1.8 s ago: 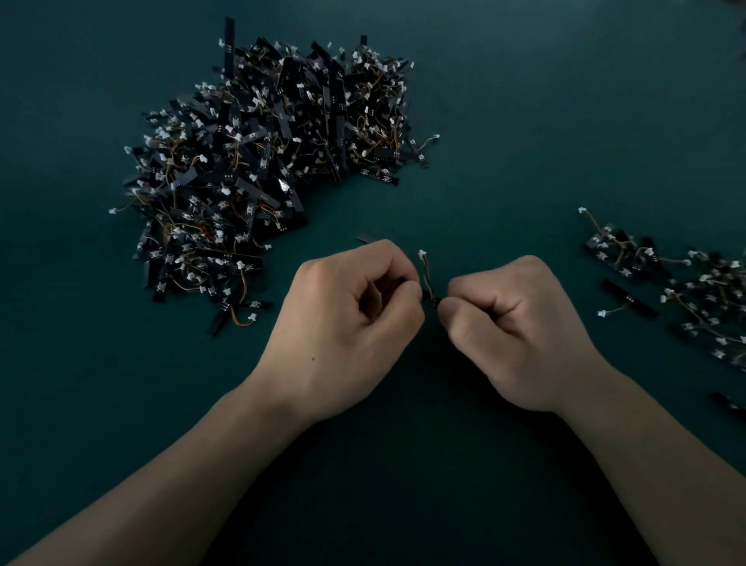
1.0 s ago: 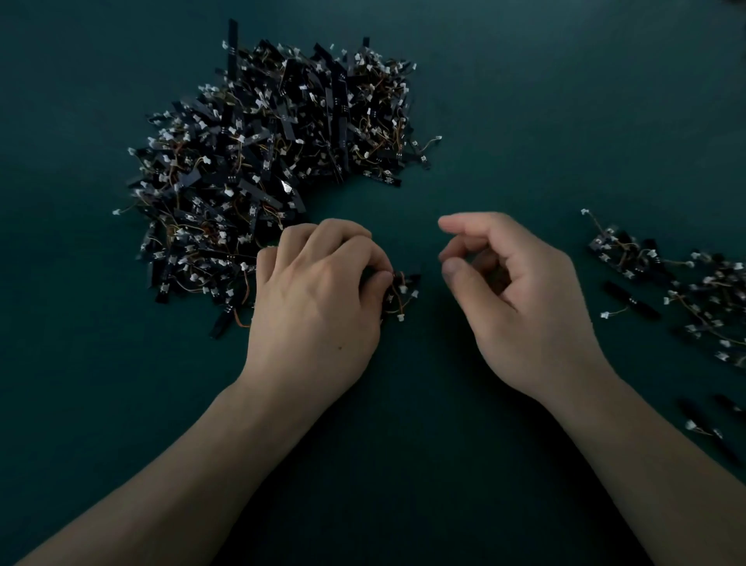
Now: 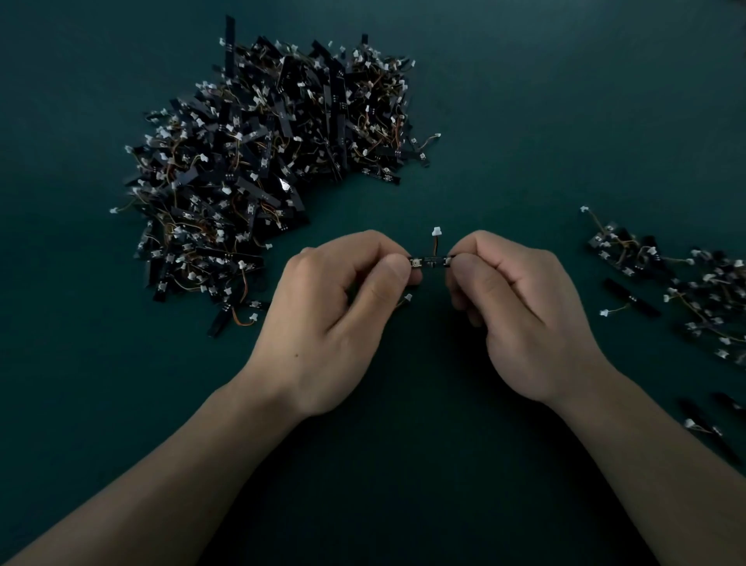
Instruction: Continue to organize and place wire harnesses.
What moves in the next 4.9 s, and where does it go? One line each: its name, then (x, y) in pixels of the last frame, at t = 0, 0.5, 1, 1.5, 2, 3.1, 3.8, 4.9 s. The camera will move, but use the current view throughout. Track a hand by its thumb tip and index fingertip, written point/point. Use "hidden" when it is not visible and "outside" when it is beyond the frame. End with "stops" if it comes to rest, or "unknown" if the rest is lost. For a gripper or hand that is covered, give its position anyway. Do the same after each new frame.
black strip wire harness with white plug: (432, 261) (429, 271) (427, 272) (429, 281) (430, 285) hidden hidden hidden
black strip wire harness with white plug: hidden hidden hidden hidden hidden (396, 296) (428, 254) (425, 286)
left hand: (390, 250)/(413, 282) (410, 262)/(405, 291) (405, 261)/(397, 297) (402, 275)/(397, 310) (403, 276)/(393, 312) (386, 288)/(392, 278) (403, 258)/(408, 278) (408, 270)/(398, 302)
right hand: (458, 258)/(459, 299) (437, 266)/(448, 305) (435, 268)/(444, 302) (448, 273)/(458, 309) (451, 275)/(457, 312) (462, 250)/(457, 217) (429, 257)/(432, 290) (435, 270)/(445, 312)

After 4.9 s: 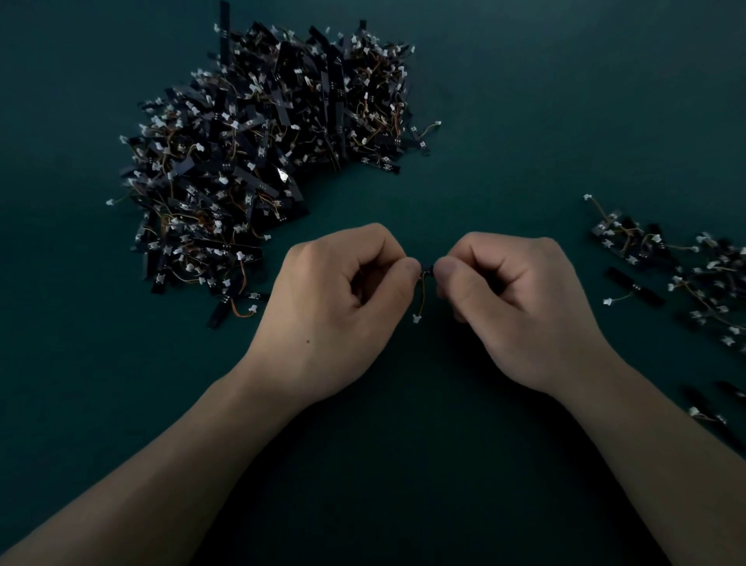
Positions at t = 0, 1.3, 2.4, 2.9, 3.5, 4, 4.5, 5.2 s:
black strip wire harness with white plug: (425, 275) (422, 278) (681, 304) stops
black strip wire harness with white plug: hidden hidden (409, 279) (412, 274) (405, 256) (421, 260) (426, 269) (425, 276)
left hand: (408, 259)/(398, 292) (395, 271)/(388, 300) (392, 276)/(407, 276) (384, 268)/(401, 279) (350, 238)/(388, 229) (399, 243)/(396, 287) (408, 264)/(404, 293) (402, 271)/(399, 299)
right hand: (436, 258)/(446, 301) (438, 259)/(444, 301) (447, 249)/(434, 213) (408, 279)/(421, 240) (440, 254)/(441, 257) (441, 242)/(447, 299) (441, 263)/(463, 311) (443, 266)/(464, 316)

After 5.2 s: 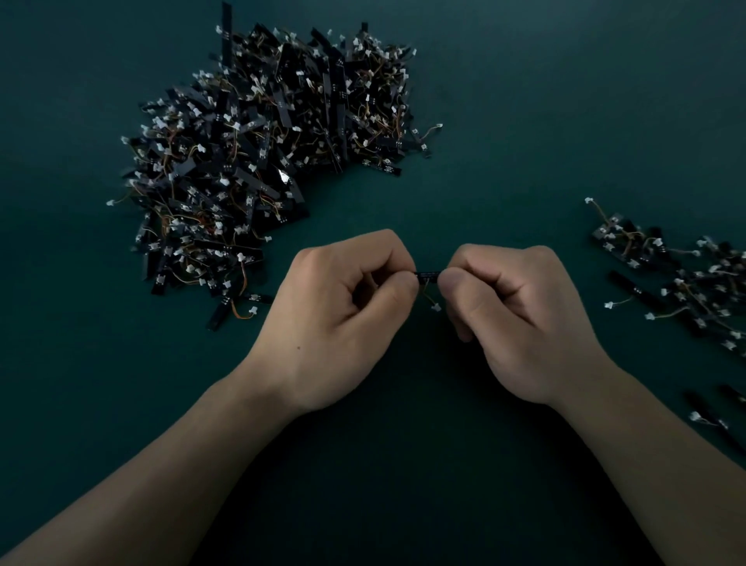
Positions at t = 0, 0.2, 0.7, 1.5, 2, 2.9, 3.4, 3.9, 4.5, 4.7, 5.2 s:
black strip wire harness with white plug: (427, 279) (427, 274) (431, 278) (427, 296) hidden hidden hidden hidden hidden hidden hidden
black strip wire harness with white plug: hidden hidden hidden hidden hidden (400, 258) (419, 256) (404, 244) (428, 279) (427, 282) (429, 272)
left hand: (403, 274)/(400, 302) (401, 268)/(400, 298) (400, 272)/(402, 301) (395, 270)/(397, 298) (398, 269)/(353, 212) (378, 266)/(396, 249) (407, 273)/(396, 261) (388, 243)/(389, 293) (402, 257)/(400, 314) (400, 245)/(404, 303) (403, 253)/(412, 288)
right hand: (444, 268)/(465, 319) (446, 264)/(465, 319) (449, 272)/(471, 323) (440, 293)/(483, 339) (470, 239)/(505, 145) (426, 275)/(414, 230) (434, 255)/(434, 256) (436, 260)/(435, 252) (437, 257)/(426, 276) (443, 263)/(444, 303) (442, 264)/(453, 296)

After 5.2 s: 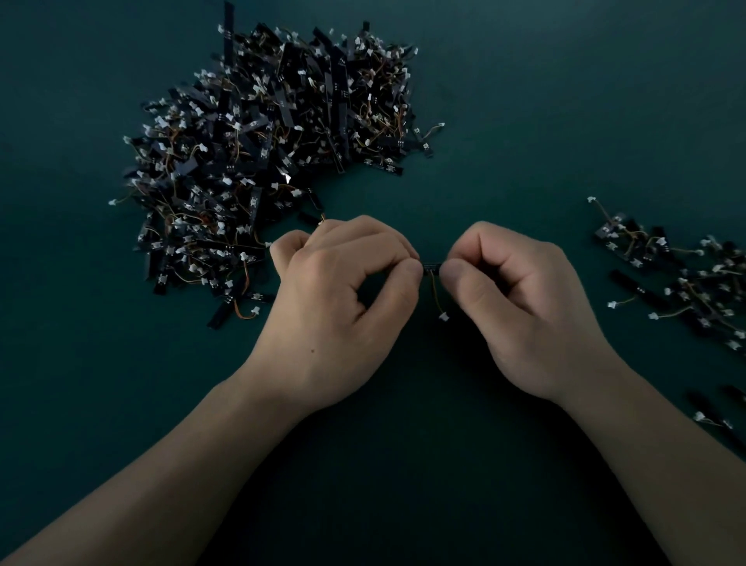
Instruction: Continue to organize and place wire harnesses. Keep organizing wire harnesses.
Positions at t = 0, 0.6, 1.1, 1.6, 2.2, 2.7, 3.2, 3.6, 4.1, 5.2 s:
black strip wire harness with white plug: (431, 271) (432, 278) (431, 279) (432, 281) (430, 283) (465, 251) (685, 326) stops
black strip wire harness with white plug: hidden hidden hidden hidden hidden hidden hidden (399, 251) (436, 254) (438, 269)
left hand: (405, 252)/(414, 287) (405, 267)/(413, 301) (405, 271)/(403, 311) (407, 273)/(402, 313) (404, 278)/(403, 312) (397, 254)/(406, 228) (347, 280)/(396, 252) (358, 265)/(417, 215) (414, 261)/(428, 241) (414, 267)/(420, 292)
right hand: (444, 263)/(455, 295) (443, 264)/(457, 296) (443, 268)/(456, 298) (442, 272)/(455, 301) (439, 280)/(457, 307) (473, 259)/(511, 318) (473, 242)/(461, 214) (431, 260)/(423, 252) (448, 251)/(439, 270) (457, 260)/(460, 298)

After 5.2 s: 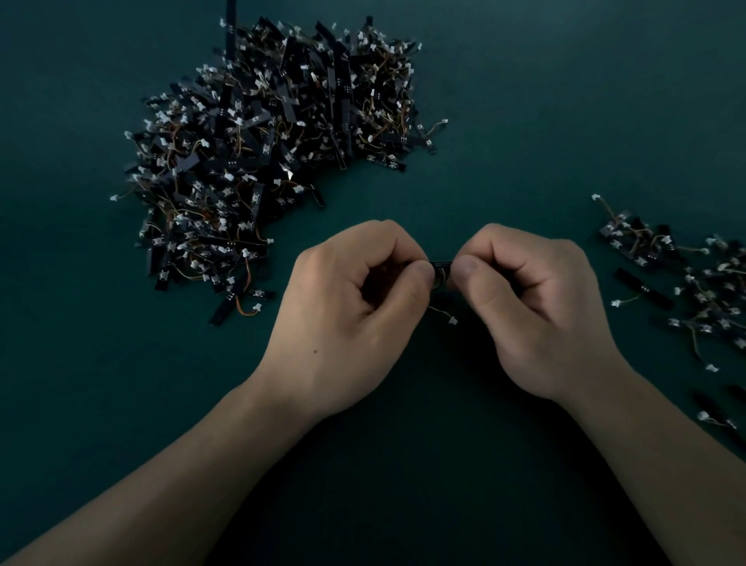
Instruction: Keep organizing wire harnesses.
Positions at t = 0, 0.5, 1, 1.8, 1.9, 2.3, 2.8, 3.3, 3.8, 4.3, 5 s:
black strip wire harness with white plug: (431, 308) (431, 308) (431, 308) (425, 300) (429, 284) (422, 261) (427, 256) (440, 253) (441, 265) stops
left hand: (417, 264)/(424, 289) (416, 257)/(422, 284) (413, 265)/(419, 294) (429, 303)/(433, 299) (426, 282)/(431, 282) (408, 246)/(413, 251) (414, 244)/(424, 249) (417, 253)/(426, 281) (420, 262)/(426, 290) (415, 265)/(421, 294) (412, 263)/(425, 287)
right hand: (460, 257)/(463, 296) (452, 259)/(461, 298) (452, 270)/(474, 320) (465, 241)/(447, 219) (473, 230)/(448, 233) (435, 261)/(440, 265) (436, 255)/(435, 279) (460, 249)/(461, 292) (459, 259)/(452, 294) (447, 268)/(449, 297) (452, 274)/(490, 323)

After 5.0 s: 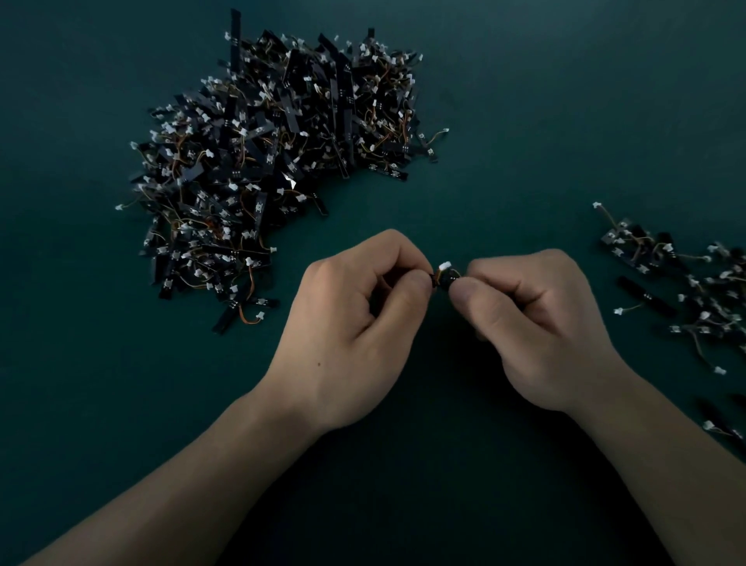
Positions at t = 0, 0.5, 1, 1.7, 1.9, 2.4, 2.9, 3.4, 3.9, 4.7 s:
black strip wire harness with white plug: hidden (451, 294) (436, 270) (434, 266) (444, 268) (441, 276) (440, 273) (438, 278) (438, 279) (490, 254)
left hand: (415, 272)/(427, 296) (437, 309)/(447, 290) (418, 267)/(428, 269) (408, 248)/(423, 248) (419, 257)/(417, 288) (420, 263)/(410, 294) (414, 263)/(417, 291) (414, 266)/(416, 293) (414, 268)/(417, 293) (408, 254)/(421, 238)
right hand: (455, 283)/(493, 332) (492, 235)/(471, 228) (440, 276)/(438, 269) (450, 261)/(453, 294) (463, 260)/(464, 295) (452, 265)/(459, 299) (458, 266)/(464, 299) (456, 270)/(463, 301) (453, 276)/(460, 305) (495, 262)/(499, 334)

